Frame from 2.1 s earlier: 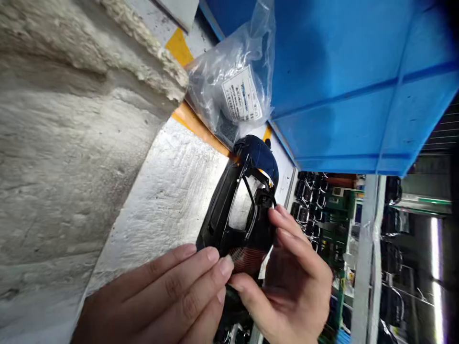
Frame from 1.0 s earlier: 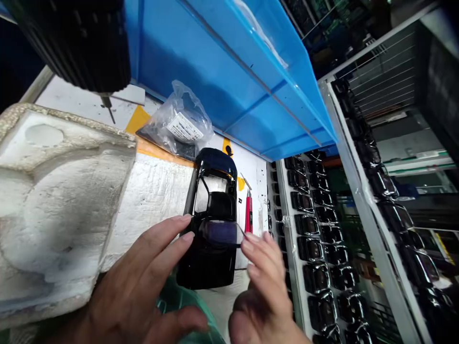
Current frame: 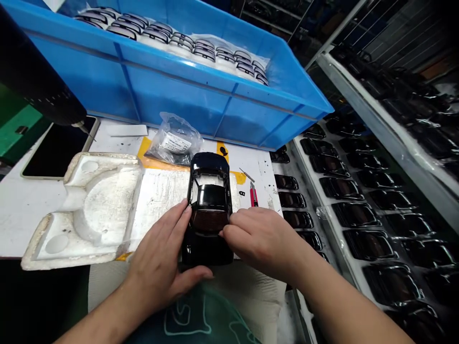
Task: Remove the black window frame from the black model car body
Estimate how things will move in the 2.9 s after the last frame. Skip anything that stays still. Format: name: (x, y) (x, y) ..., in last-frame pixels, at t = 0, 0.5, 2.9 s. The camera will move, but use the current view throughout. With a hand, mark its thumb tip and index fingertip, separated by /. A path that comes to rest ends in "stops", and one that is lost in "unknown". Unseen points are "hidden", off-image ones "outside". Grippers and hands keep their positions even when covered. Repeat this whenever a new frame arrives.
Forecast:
black model car body: (209, 208) (210, 210) (245, 341)
black window frame: (209, 222) (212, 214) (260, 341)
right hand: (224, 232)/(234, 244) (233, 220)/(237, 212) unknown

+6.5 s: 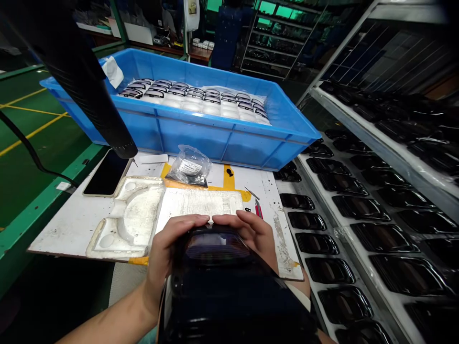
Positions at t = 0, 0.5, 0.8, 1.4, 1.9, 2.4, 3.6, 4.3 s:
black model car body: (226, 282) (228, 317) (232, 326) (241, 333) (235, 330) (233, 321) hidden (223, 312)
black window frame: (217, 247) (218, 269) (219, 274) (229, 288) (223, 267) (221, 247) (217, 232) (207, 240)
left hand: (196, 258)/(195, 227) (199, 283)/(196, 250) (199, 288)/(196, 260) (215, 291)/(213, 253) (205, 277)/(210, 247) (203, 267)/(208, 237) unknown
right hand: (232, 259)/(235, 219) (235, 290)/(238, 255) (236, 289)/(239, 258) (265, 298)/(277, 295) (260, 247)/(279, 255) (292, 246)/(240, 204) (255, 242)/(246, 220) (339, 253)/(235, 213)

